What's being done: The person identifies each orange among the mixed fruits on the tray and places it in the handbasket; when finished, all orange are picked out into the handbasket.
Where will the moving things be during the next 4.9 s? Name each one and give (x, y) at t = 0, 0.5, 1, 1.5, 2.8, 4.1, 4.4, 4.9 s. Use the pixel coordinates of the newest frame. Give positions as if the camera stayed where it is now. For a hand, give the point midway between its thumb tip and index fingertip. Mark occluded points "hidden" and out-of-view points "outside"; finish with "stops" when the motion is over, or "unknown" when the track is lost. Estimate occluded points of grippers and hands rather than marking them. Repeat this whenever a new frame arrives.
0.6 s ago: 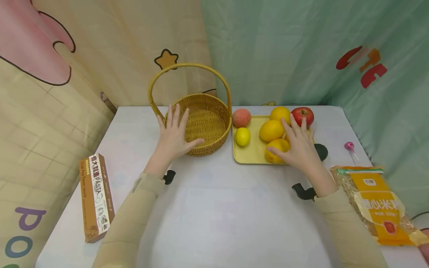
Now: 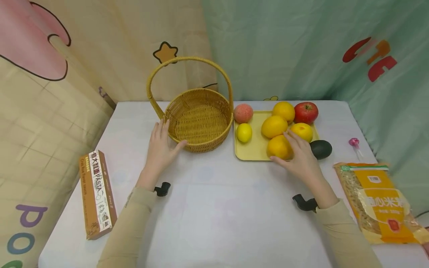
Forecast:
orange: (279, 147) (279, 147) (280, 145) (277, 143) (184, 132) (180, 122) stops
left hand: (175, 130) (166, 131) (168, 133) (167, 141) stops
right hand: (277, 145) (277, 145) (279, 145) (276, 143) (179, 134) (255, 121) (271, 120) (271, 126)

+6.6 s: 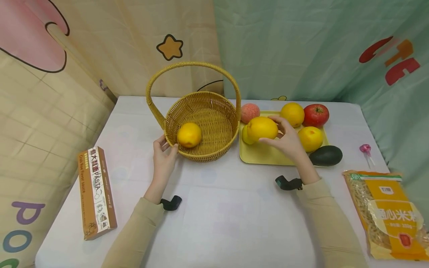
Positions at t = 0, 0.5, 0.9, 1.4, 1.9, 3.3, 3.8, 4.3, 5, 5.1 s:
orange: (262, 130) (220, 131) (208, 139) (195, 139) (190, 142) stops
right hand: (264, 127) (220, 130) (204, 139) (193, 139) (191, 139) (287, 131) (310, 127) (308, 133) stops

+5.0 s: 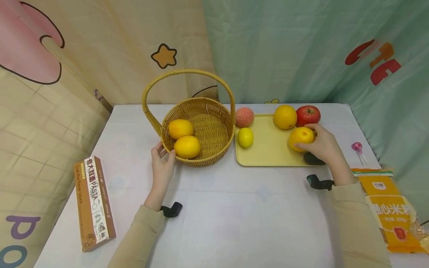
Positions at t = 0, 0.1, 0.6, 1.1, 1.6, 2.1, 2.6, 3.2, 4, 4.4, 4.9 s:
orange: (302, 139) (300, 138) (287, 135) (261, 134) (234, 132) (213, 127) (209, 128) (208, 130) stops
right hand: (300, 134) (300, 133) (290, 130) (266, 131) (238, 128) (212, 125) (205, 125) (203, 126) (233, 123) (267, 118) (283, 113)

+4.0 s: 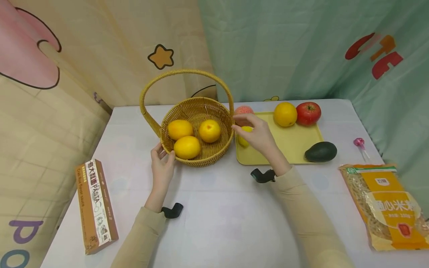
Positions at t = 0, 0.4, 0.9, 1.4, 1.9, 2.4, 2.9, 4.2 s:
orange: (285, 115) (285, 115) (285, 115) (285, 114) (283, 114) (282, 115) (279, 113) (232, 128)
right hand: (232, 123) (266, 116) (283, 111) (289, 107) (286, 110) (283, 112) (282, 112) (234, 128)

